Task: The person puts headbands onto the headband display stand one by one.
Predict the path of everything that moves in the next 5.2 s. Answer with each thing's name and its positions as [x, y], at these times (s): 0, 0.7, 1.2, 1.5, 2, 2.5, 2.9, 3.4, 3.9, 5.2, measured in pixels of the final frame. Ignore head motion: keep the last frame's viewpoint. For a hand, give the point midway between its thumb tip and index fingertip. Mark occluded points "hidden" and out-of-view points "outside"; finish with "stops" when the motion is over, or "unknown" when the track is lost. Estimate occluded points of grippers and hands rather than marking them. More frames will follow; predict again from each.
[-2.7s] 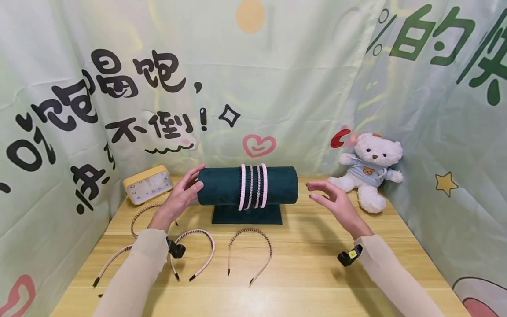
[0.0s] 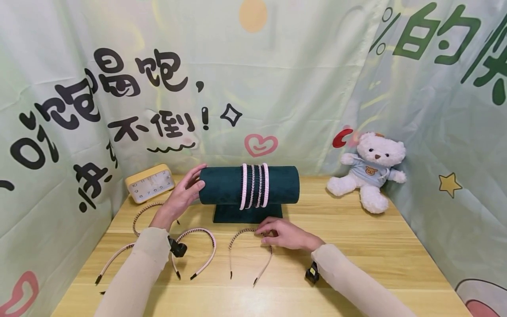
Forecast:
thin pink and black toothed headband: [252, 231] [258, 229] [263, 232] [266, 232] [270, 232] [274, 233] [277, 232] [283, 230] [303, 225] [333, 199]
right hand: [262, 239] [268, 231] [270, 233] [272, 236] [277, 237] [279, 239] [281, 239] [286, 234] [303, 225] [336, 198]

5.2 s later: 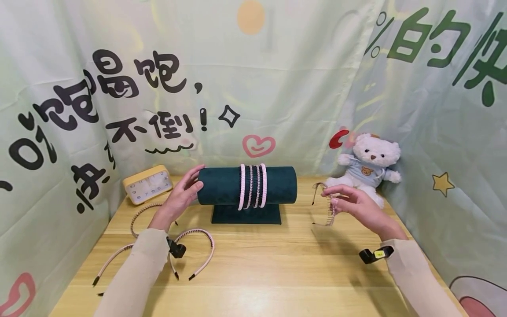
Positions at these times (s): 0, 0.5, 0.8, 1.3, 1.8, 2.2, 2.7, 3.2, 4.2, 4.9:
thin pink and black toothed headband: [330, 198] [324, 187] [314, 184] [305, 182] [300, 182] [295, 183] [294, 183] [293, 183] [278, 183] [272, 184]
right hand: [333, 198] [324, 183] [316, 181] [307, 174] [300, 172] [296, 174] [298, 177] [296, 178] [280, 177] [275, 177]

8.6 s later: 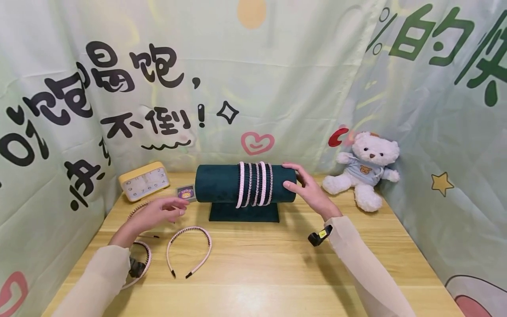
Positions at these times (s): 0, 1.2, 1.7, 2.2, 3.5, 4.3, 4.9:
pink headband with black tips: [191, 228] [190, 229] [189, 228] [183, 224] [171, 230] [170, 226] [167, 211]
left hand: [189, 209] [196, 229] [195, 230] [190, 227] [183, 232] [179, 223] [176, 208]

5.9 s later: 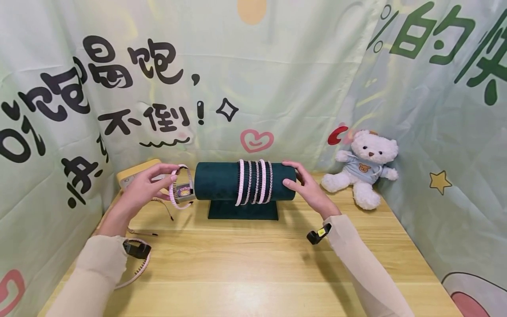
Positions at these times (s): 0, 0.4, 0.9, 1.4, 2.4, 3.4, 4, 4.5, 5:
pink headband with black tips: [173, 179] [180, 179] [187, 178] [192, 178] [197, 179] [202, 180] [213, 180] [220, 180] [226, 181]
left hand: [181, 173] [187, 169] [194, 167] [198, 165] [200, 163] [205, 168] [218, 168] [225, 167] [231, 168]

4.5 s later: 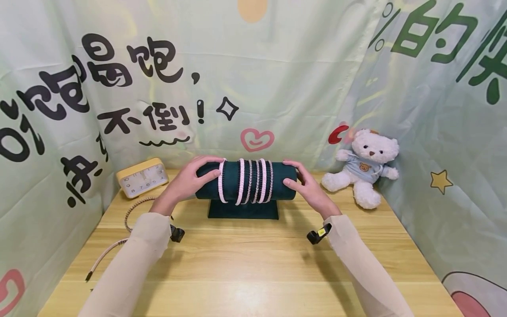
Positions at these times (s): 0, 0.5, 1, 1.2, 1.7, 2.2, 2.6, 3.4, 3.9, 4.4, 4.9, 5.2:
pink headband with black tips: [121, 241] [121, 241] [121, 241] [121, 241] [121, 241] [121, 241] [121, 241] [121, 241] [121, 241] [121, 241] [152, 240] [155, 236]
left hand: [225, 167] [232, 167] [235, 167] [234, 167] [219, 166] [193, 169] [172, 179] [131, 213] [131, 234] [134, 240] stops

